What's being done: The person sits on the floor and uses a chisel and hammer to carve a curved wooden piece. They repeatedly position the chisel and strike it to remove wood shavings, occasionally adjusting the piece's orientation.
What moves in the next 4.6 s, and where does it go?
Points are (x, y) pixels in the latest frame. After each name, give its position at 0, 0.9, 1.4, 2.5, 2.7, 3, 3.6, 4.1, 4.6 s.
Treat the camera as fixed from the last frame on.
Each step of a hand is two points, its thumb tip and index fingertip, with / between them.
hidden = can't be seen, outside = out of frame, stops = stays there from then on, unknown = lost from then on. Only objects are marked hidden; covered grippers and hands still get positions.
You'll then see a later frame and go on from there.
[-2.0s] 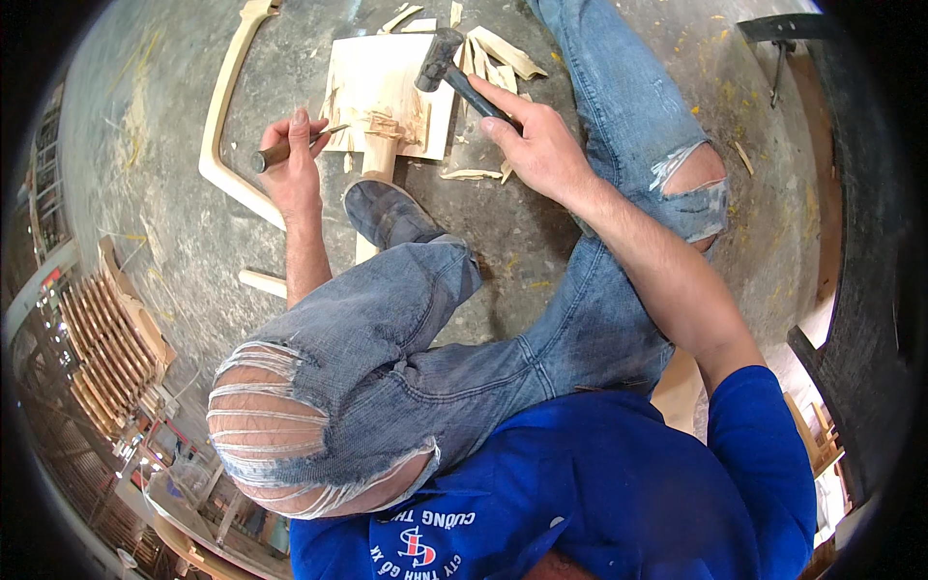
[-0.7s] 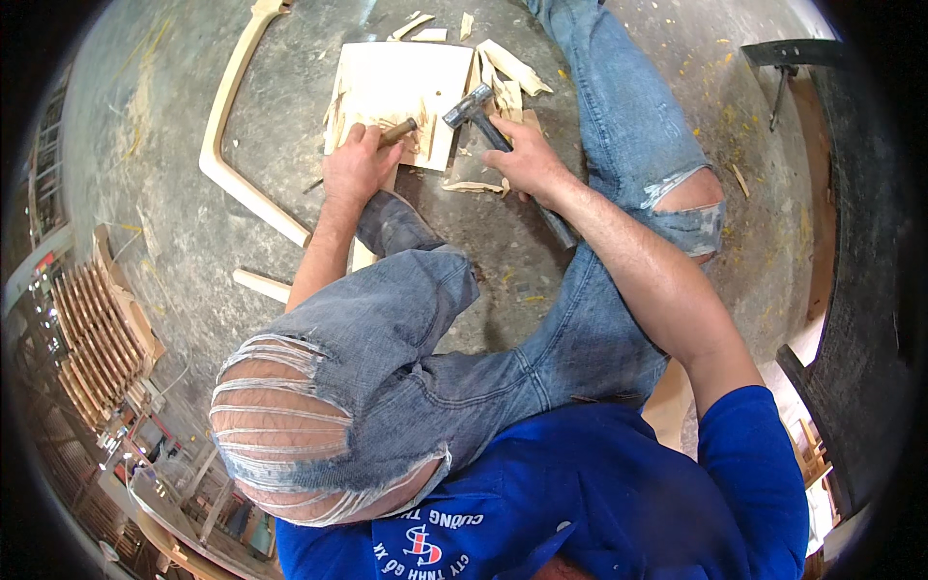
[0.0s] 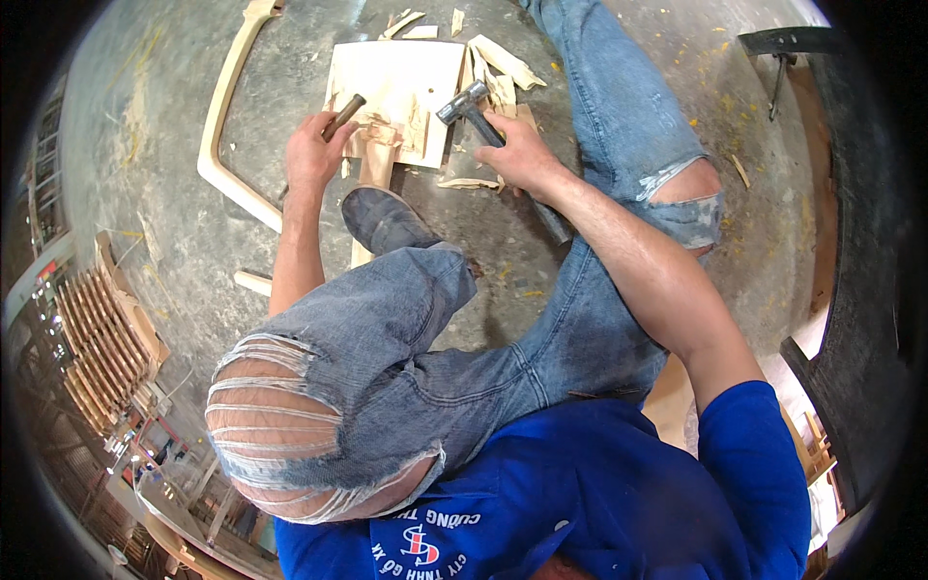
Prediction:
black-handled hammer: (489, 132) (501, 109) (510, 106) (426, 80) (385, 64) (398, 83) (412, 104) (402, 80) (457, 95)
wooden-handled chisel: (323, 138) (464, 196) stops
curved wooden piece with chiseled end: (362, 249) (362, 249) (352, 242) (209, 223) (193, 214) (194, 234) (200, 246) (210, 252) (264, 277)
left hand: (346, 127)/(333, 117) (325, 274)/(316, 271) (343, 317)/(330, 311) (215, 210)/(216, 190) (210, 195)/(214, 176) (221, 214)/(220, 199) (222, 219)/(220, 205) (229, 233)/(226, 219) (273, 267)/(269, 250)
right hand: (479, 156)/(480, 123) (503, 127)/(503, 84) (505, 128)/(504, 88) (445, 117)/(432, 61) (423, 120)/(402, 72) (429, 133)/(410, 85) (448, 137)/(421, 94) (429, 127)/(414, 84) (458, 115)/(452, 81)

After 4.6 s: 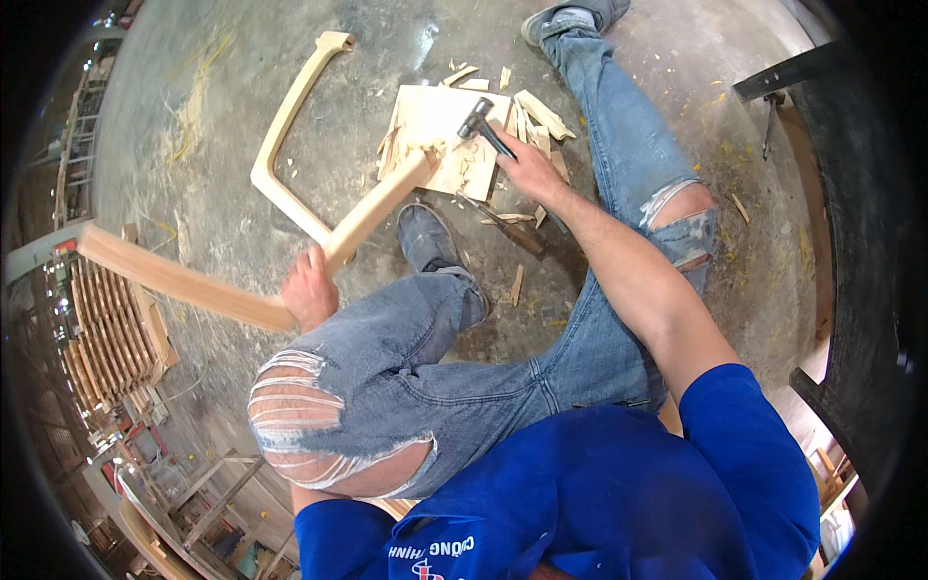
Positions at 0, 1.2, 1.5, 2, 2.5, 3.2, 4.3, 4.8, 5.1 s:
black-handled hammer: (497, 142) (536, 162) (536, 162) (536, 162) (507, 146) (467, 81) (492, 98) (488, 103) (495, 125)
curved wooden piece with chiseled end: (310, 278) (232, 238) (284, 222) (312, 213) (327, 209) stops
left hand: (315, 277)/(315, 259) (239, 282)/(237, 247) (301, 264)/(301, 240) (350, 228)/(343, 208) (361, 215)/(346, 201) (363, 195)/(353, 183) stops
right hand: (499, 158)/(494, 130) (406, 10)/(401, 24) (496, 51)/outside (467, 77)/(456, 24) (530, 176)/(532, 159) (478, 124)/(470, 80) (503, 135)/(493, 97) (505, 136)/(491, 99) (507, 146)/(492, 115)

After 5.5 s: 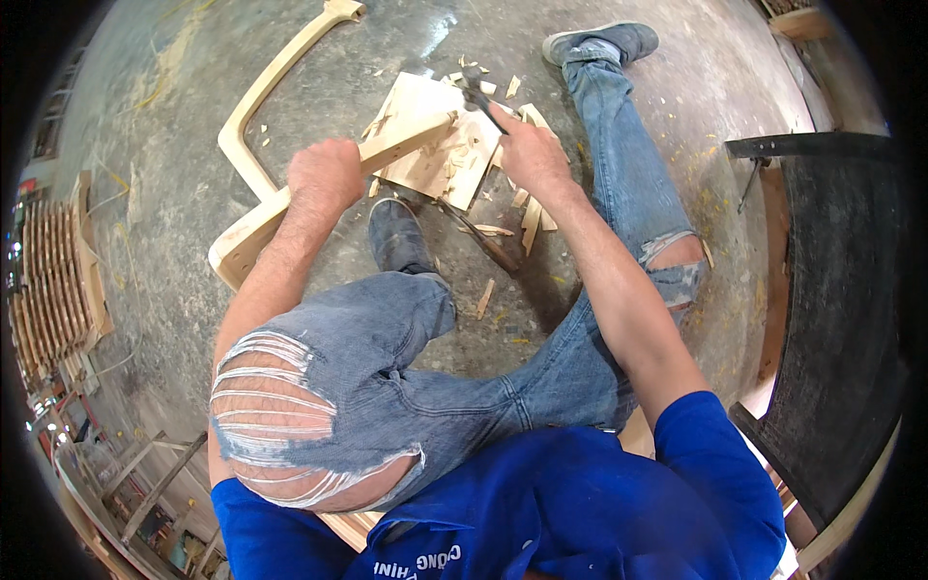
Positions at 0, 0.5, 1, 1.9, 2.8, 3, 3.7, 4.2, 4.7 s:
black-handled hammer: (489, 110) (483, 108) (498, 134) (485, 131) (527, 135) (546, 158) stops
wooden-handled chisel: (484, 241) (484, 241) (484, 241) (484, 241) (484, 241) (481, 236) (505, 180) (490, 197) (491, 199)
curved wooden piece with chiseled end: (307, 188) (312, 196) (305, 192) (304, 194) (291, 181) (319, 213) (316, 240) stops
left hand: (344, 178)/(339, 168) (349, 179)/(344, 169) (344, 174)/(340, 168) (344, 175)/(340, 169) (329, 193)/(334, 165) (344, 224)/(351, 197) (423, 179)/(412, 159) (404, 143)/(395, 140) (411, 199)/(406, 164)
right hand: (503, 144)/(491, 111) (502, 137)/(488, 104) (511, 154)/(498, 124) (502, 150)/(490, 123) (525, 178)/(525, 168) (497, 252)/(499, 244) (517, 201)/(513, 179) (505, 213)/(495, 194) (505, 213)/(508, 202)

